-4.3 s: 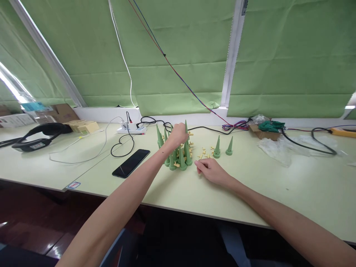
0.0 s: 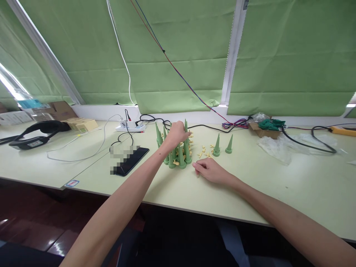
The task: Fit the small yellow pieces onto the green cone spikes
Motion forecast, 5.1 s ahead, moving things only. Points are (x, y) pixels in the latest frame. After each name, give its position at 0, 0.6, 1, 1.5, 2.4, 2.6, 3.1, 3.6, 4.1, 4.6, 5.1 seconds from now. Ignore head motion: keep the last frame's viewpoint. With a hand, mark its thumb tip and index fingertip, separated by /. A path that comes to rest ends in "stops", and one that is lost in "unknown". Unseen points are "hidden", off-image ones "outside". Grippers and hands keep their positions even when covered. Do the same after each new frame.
green cone spike: (216, 146) (216, 146) (216, 148) (194, 164) (189, 161) (189, 161) (189, 161) (188, 163) (186, 165) stops
small yellow piece: hidden hidden hidden hidden (210, 155) (209, 156) (209, 161) (197, 168) (195, 170) (194, 164) (194, 164)
left hand: (190, 134)/(186, 133) (205, 160)/(202, 164) (200, 174)/(197, 180) (196, 171)/(194, 169) (193, 168)/(187, 173) (193, 167)/(187, 173) (192, 165)/(186, 173) (192, 165)/(186, 171) (189, 162)/(186, 167) (190, 161)/(189, 167) (190, 162)/(187, 169)
right hand: (193, 163)/(199, 176) (219, 139)/(221, 140) (216, 142)/(219, 148) (195, 160)/(203, 167) (213, 152)/(213, 154) (211, 156)/(214, 159) (213, 159)/(215, 162) (199, 165)/(197, 165) (193, 166)/(195, 169) (194, 161)/(198, 164) (194, 162)/(197, 166)

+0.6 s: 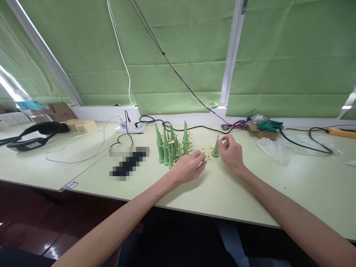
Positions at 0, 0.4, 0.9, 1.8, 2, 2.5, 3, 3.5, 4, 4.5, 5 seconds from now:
green cone spike: (216, 148) (215, 149) (194, 165) (189, 162) (189, 162) (188, 162) (187, 164) (185, 166) stops
small yellow piece: hidden hidden hidden (209, 156) (208, 157) (208, 162) (197, 169) (194, 171) (193, 165) (194, 165) (194, 169)
left hand: (205, 161)/(202, 165) (199, 174)/(197, 181) (195, 172)/(194, 170) (193, 169)/(186, 174) (193, 168)/(186, 174) (192, 166)/(185, 174) (192, 166)/(185, 172) (189, 163)/(186, 168) (189, 162)/(188, 168) (190, 163)/(186, 170) (191, 168)/(190, 172)
right hand: (218, 140)/(220, 141) (215, 143)/(218, 149) (194, 161)/(202, 168) (212, 153)/(212, 155) (211, 157)/(213, 160) (212, 160)/(214, 163) (199, 166)/(196, 166) (193, 167)/(194, 170) (194, 162)/(197, 165) (194, 163)/(197, 167) (195, 165)/(202, 174)

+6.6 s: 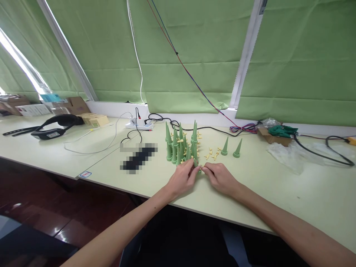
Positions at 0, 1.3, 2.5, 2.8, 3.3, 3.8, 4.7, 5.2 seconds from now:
small yellow piece: (201, 169) (207, 161) (206, 164) (204, 166) (203, 170) stops
left hand: (199, 167)/(197, 171) (201, 169)/(203, 167) (202, 171)/(205, 173) (200, 168)/(201, 169) (198, 164)/(195, 174) (199, 164)/(194, 174) (198, 163)/(193, 171) (199, 166)/(197, 164)
right hand: (203, 168)/(209, 176) (206, 160)/(217, 172) (206, 163)/(215, 174) (203, 162)/(210, 174) (202, 168)/(211, 176) (201, 174)/(207, 179) (216, 152)/(212, 149) (224, 156)/(215, 151)

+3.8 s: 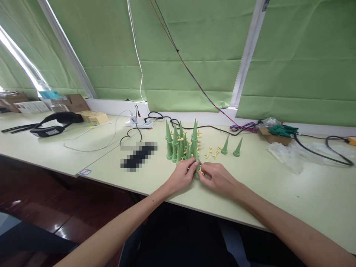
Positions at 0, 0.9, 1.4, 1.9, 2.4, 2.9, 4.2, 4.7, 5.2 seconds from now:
green cone spike: (197, 168) (197, 166) (197, 164) (196, 163) (196, 163) (192, 161) (198, 165) stops
small yellow piece: hidden hidden (215, 154) (218, 155) (206, 161) (202, 161) (204, 165) stops
left hand: (199, 163)/(194, 172) (198, 162)/(193, 170) (199, 164)/(197, 163) (200, 166)/(197, 162) (201, 169)/(199, 168) (197, 163)/(195, 162) (201, 171)/(201, 172) stops
right hand: (201, 172)/(207, 178) (216, 151)/(212, 148) (224, 155)/(215, 150) (222, 157)/(219, 157) (208, 161)/(206, 163) (207, 159)/(204, 163) (204, 160)/(213, 173) (203, 163)/(209, 171) (203, 164)/(203, 167)

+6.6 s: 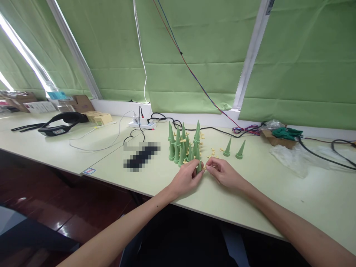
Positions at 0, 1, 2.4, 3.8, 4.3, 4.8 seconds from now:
green cone spike: (199, 166) (200, 167) (199, 170) (191, 135) (189, 139) (189, 138)
green cone spike: (171, 153) (171, 153) (171, 153) (171, 152) (168, 154) (173, 161)
left hand: (203, 171)/(202, 173) (203, 172)/(201, 175) (204, 175)/(204, 167) (173, 149)/(171, 150) (169, 151)/(165, 154) (173, 159)/(169, 161)
right hand: (206, 166)/(208, 171) (207, 167)/(210, 174) (204, 170)/(205, 168) (190, 132)/(194, 135) (188, 135)/(192, 139) (189, 135)/(194, 139)

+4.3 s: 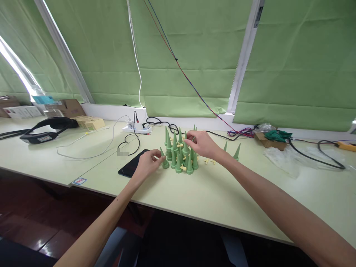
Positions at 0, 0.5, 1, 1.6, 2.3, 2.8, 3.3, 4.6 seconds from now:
green cone spike: (165, 160) (170, 167) (191, 181) (201, 175) (197, 171) (198, 171) (197, 170) (192, 166)
small yellow piece: hidden hidden hidden hidden (207, 162) (208, 161) (207, 163) (201, 166)
left hand: (166, 157)/(162, 160) (170, 165)/(167, 168) (192, 178)/(186, 182) (202, 175)/(199, 176) (199, 176)/(194, 179) (199, 176)/(194, 181) (198, 174)/(191, 180) (193, 167)/(193, 168)
right hand: (186, 140)/(189, 144) (186, 141)/(191, 144) (188, 138)/(192, 141) (187, 144)/(190, 147) (211, 162)/(209, 162) (211, 162)/(208, 162) (208, 163)/(207, 165) (203, 167)/(201, 165)

